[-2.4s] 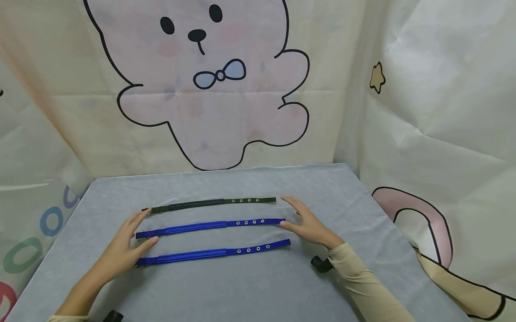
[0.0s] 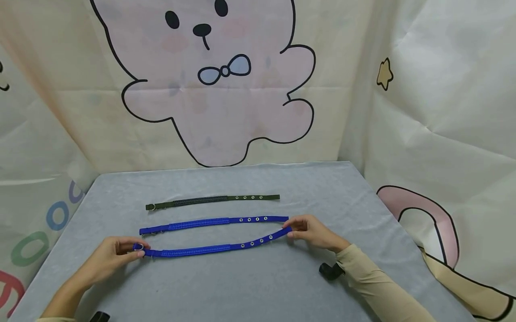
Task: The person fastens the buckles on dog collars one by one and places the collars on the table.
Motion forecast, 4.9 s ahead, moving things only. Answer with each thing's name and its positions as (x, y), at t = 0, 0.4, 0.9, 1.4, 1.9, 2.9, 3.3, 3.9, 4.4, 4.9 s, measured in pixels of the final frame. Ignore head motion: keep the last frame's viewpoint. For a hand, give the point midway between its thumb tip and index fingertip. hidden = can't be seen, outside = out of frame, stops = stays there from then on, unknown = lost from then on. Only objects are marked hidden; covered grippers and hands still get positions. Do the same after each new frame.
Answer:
blue dog collar: (214, 249) (215, 249) (216, 250) (221, 253) (222, 253) (227, 249) (228, 250) (222, 255) stops
left hand: (150, 251) (150, 245) (155, 236) (170, 227) (178, 216) (200, 209) (204, 207) (215, 212) (223, 219) (225, 224)
right hand: (289, 234) (285, 226) (279, 216) (272, 212) (261, 209) (246, 209) (245, 211) (233, 222) (227, 229) (225, 230)

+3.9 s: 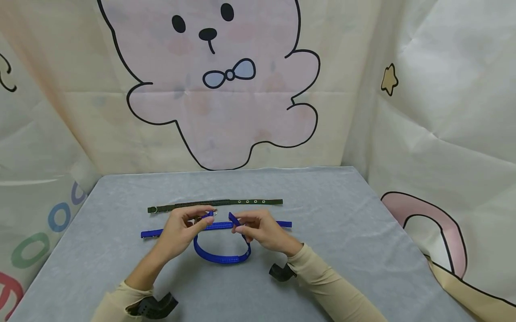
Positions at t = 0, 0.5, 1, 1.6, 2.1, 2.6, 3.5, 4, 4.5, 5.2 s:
blue dog collar: (225, 259) (224, 260) (223, 259) (220, 259) (218, 259) (216, 259) (214, 263) stops
left hand: (218, 215) (226, 223) (228, 228) (229, 227) (233, 236) (234, 234) (234, 240) (232, 236) (226, 226) (226, 223)
right hand: (236, 226) (230, 233) (228, 234) (229, 229) (228, 229) (230, 228) (236, 220) (231, 225) (246, 214) (240, 219)

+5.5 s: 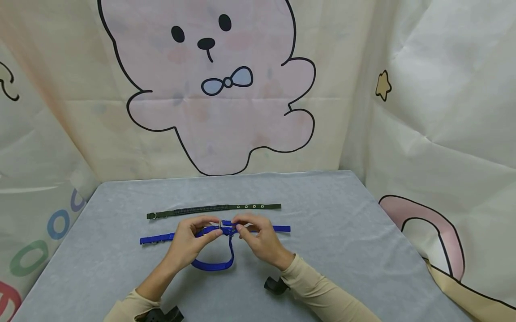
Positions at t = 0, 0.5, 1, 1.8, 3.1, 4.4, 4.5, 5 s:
left hand: (224, 228) (225, 229) (224, 228) (226, 229) (230, 234) stops

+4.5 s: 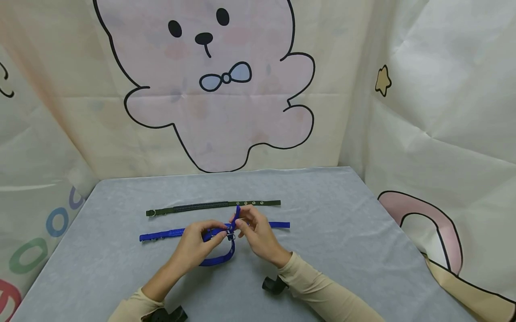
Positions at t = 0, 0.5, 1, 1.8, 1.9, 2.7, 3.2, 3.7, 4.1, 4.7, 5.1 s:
right hand: (237, 218) (239, 215) (245, 211) (244, 212) (243, 212) (240, 214) (238, 216) (235, 220) (232, 225) stops

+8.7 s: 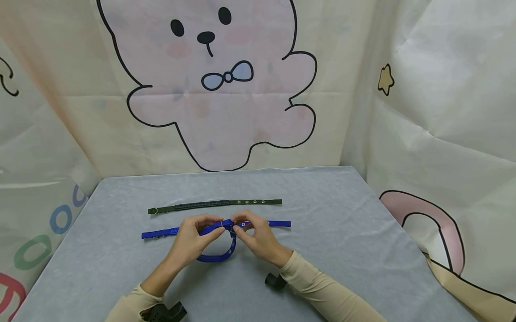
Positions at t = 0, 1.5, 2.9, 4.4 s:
blue dog collar: (210, 259) (216, 251) (223, 250) (213, 261)
left hand: (227, 226) (219, 212) (214, 217) (205, 226)
right hand: (234, 226) (237, 218) (245, 212) (234, 224)

